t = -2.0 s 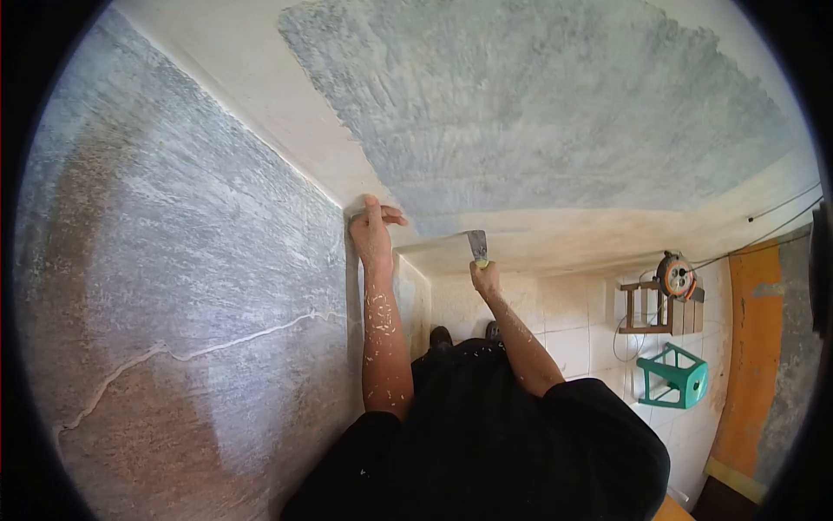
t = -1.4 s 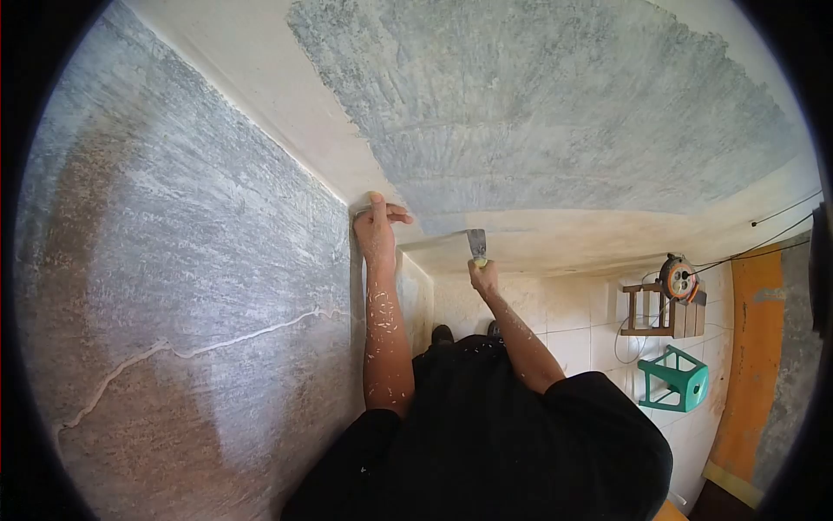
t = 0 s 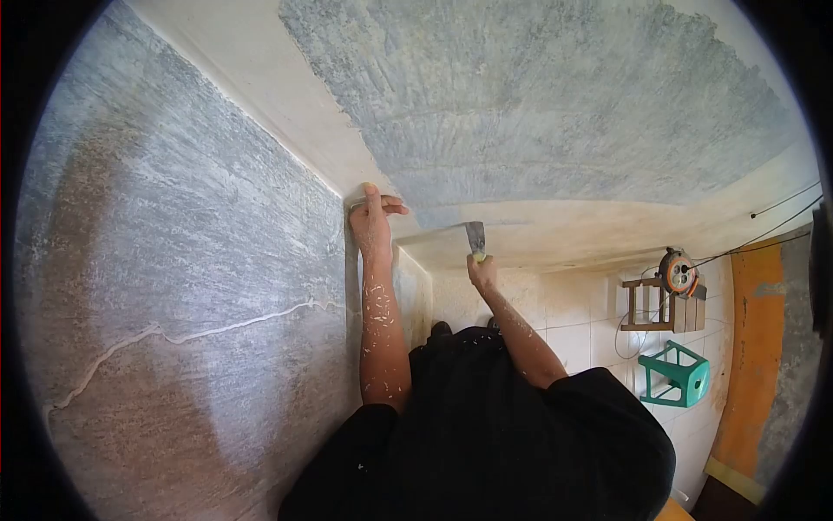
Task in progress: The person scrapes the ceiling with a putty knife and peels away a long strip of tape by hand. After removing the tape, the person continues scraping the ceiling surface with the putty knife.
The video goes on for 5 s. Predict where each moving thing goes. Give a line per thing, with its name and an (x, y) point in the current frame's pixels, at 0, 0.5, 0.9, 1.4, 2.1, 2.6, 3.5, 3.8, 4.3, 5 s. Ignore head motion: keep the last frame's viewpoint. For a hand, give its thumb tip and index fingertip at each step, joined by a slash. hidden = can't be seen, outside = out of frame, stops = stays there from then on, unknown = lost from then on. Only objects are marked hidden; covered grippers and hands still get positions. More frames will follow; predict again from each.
left hand: (369, 182)/(397, 204) (371, 186)/(399, 206) (397, 212)/(409, 223) (398, 219)/(412, 224) stops
right hand: (470, 254)/(474, 267) (474, 257)/(477, 269) (470, 250)/(474, 262) (467, 249)/(472, 262) (466, 260)/(469, 273) (456, 253)/(461, 261) (463, 254)/(465, 267) (466, 255)/(469, 266) (463, 252)/(467, 265) (462, 238)/(467, 249)

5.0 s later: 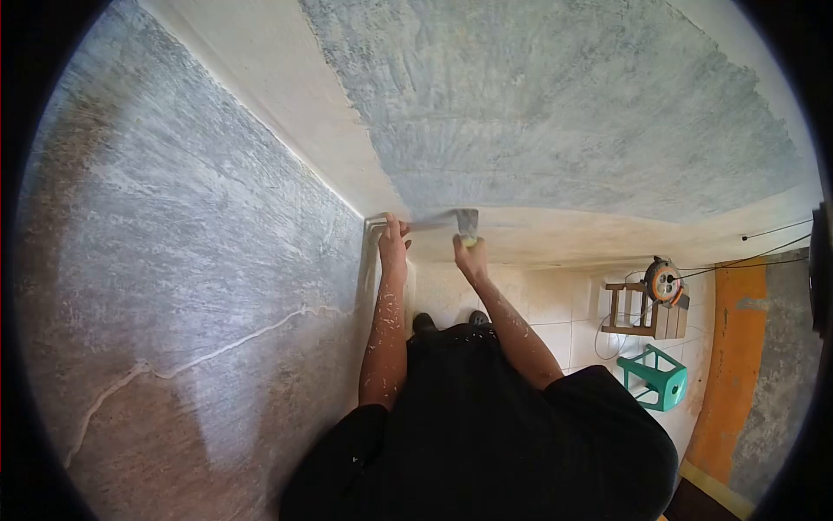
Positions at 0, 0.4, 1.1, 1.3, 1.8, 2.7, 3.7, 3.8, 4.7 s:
putty knife with yellow-green handle: (467, 228) (469, 242) (458, 236) (453, 238) (462, 241) (462, 238) (464, 237) (460, 241) (466, 232)
left hand: (389, 215)/(405, 227) (388, 211)/(405, 223) (480, 269)/(470, 254) (477, 255)/(474, 258) (474, 254)/(473, 264) (467, 245)/(466, 251) (470, 247)/(468, 251) (466, 256)/(464, 263) (473, 246)/(469, 252)
right hand: (456, 237)/(459, 248) (460, 255)/(462, 268) (448, 248)/(465, 245) (463, 248)/(472, 237) (628, 198)/(651, 182) (533, 212)/(595, 212) unknown

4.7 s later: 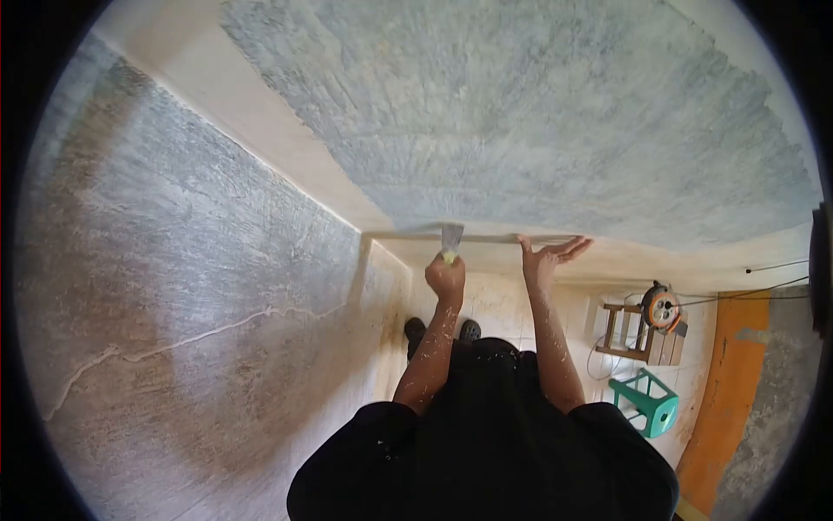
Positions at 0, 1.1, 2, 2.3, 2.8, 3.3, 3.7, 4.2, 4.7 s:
putty knife with yellow-green handle: (450, 244) (451, 252) (473, 246) (468, 264) (483, 245) (436, 248) (444, 235) (444, 249) (442, 255)
left hand: (456, 258)/(452, 264) (452, 266)/(451, 270) (477, 259)/(473, 263) (471, 279)/(467, 281) (482, 256)/(477, 257) (441, 262)/(439, 264) (449, 246)/(448, 246) (452, 263)/(446, 271) (454, 274)/(450, 288)
right hand: (517, 242)/(584, 245) (525, 238)/(586, 237) (557, 251)/(586, 241) (562, 249)/(587, 237) (561, 251)/(587, 234) (549, 250)/(579, 238) (534, 253)/(563, 237) stops

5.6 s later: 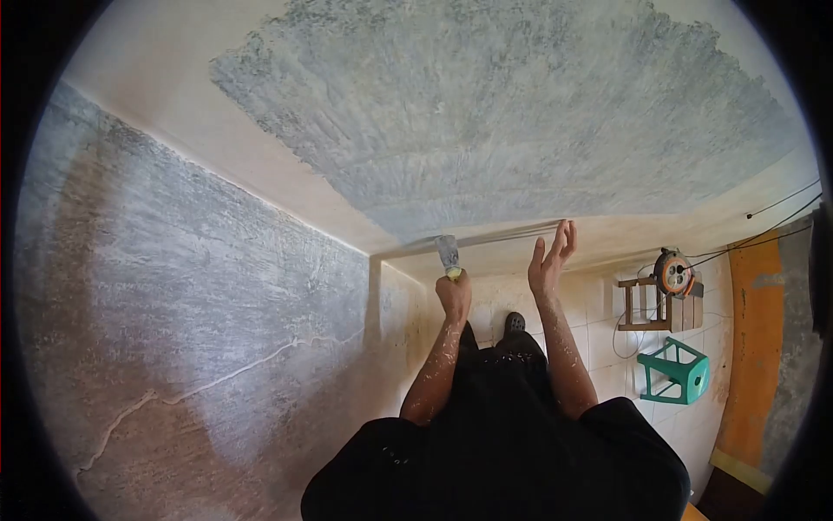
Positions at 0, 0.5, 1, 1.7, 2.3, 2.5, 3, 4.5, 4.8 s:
right hand: (542, 238)/(565, 220) (536, 249)/(541, 232) (526, 244)/(528, 233) (527, 243)/(529, 234) unknown

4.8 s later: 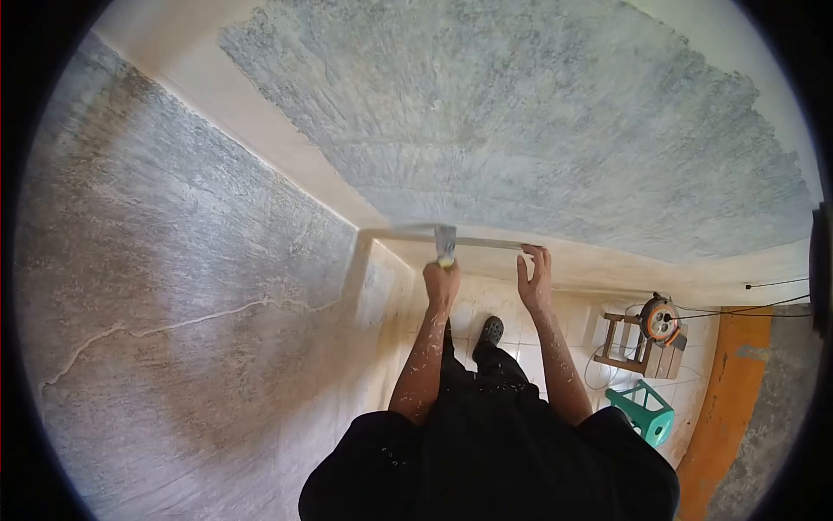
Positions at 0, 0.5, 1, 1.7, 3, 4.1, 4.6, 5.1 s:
putty knife with yellow-green handle: (445, 246) (451, 252) (459, 235) (442, 255) (458, 242) (459, 248) (464, 242) (457, 250)
left hand: (453, 259)/(450, 270) (454, 270)/(452, 278) (459, 257)/(455, 266) (446, 270)/(442, 280) (462, 256)/(459, 264) (467, 269)/(466, 279) (469, 258)/(465, 267) (465, 268)/(462, 276)
right hand: (521, 258)/(525, 247) (522, 259)/(525, 248) (521, 262)/(524, 252) (523, 260)/(525, 251) (540, 255)/(542, 249) (547, 246)/(547, 248) stops

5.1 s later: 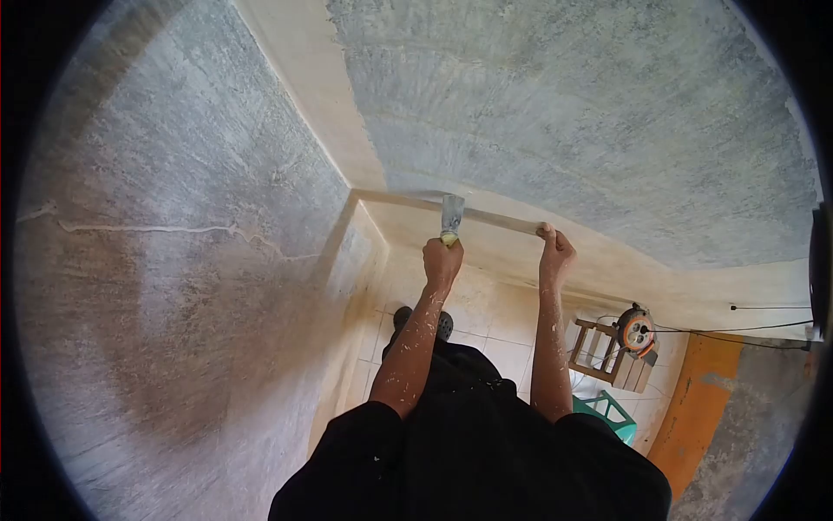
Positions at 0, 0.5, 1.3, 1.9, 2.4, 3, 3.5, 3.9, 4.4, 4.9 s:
putty knife with yellow-green handle: (450, 219) (455, 221) (455, 216) (464, 202) (445, 224) (443, 221) (447, 215) (453, 208) (441, 221) (452, 217)
left hand: (457, 239)/(452, 248) (461, 242)/(457, 253) (462, 235)/(456, 247) (473, 226)/(468, 236) (447, 241)/(441, 249) (445, 243)/(437, 252) (448, 235)/(441, 243) (453, 229)/(444, 237) (447, 235)/(439, 245) (452, 232)/(444, 239)

